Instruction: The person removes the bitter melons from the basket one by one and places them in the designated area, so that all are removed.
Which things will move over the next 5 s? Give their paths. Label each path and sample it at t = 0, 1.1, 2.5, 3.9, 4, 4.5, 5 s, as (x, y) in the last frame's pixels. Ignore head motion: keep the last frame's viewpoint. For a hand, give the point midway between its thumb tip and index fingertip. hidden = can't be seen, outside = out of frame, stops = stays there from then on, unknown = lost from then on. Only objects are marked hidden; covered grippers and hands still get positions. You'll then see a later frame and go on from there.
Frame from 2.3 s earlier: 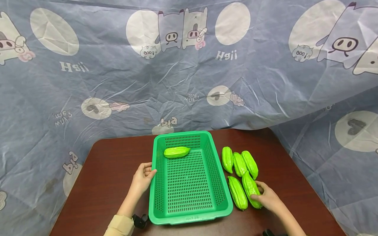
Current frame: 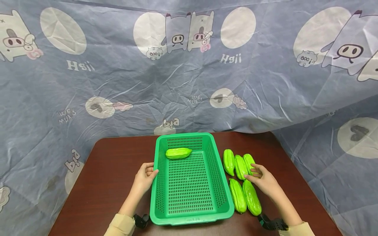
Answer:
green bitter melon: (178, 153) (178, 153) (178, 153) (175, 156) (175, 156) (176, 153) (181, 146)
right hand: (252, 169) (205, 142) (184, 150) (183, 158) (183, 158) (183, 156) (188, 150)

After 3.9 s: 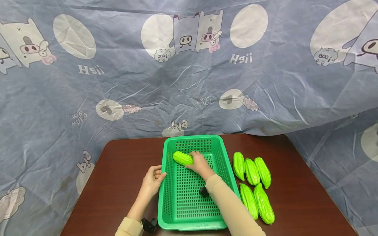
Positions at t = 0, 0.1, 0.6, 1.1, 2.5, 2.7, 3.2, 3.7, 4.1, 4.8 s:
green bitter melon: (184, 159) (183, 159) (184, 156) (189, 149) (251, 154) (259, 160) (271, 175) (275, 187) (277, 197) (277, 203)
right hand: (191, 161) (191, 161) (191, 159) (197, 153) (260, 161) (268, 167) (281, 181) (285, 192) (286, 201) (287, 208)

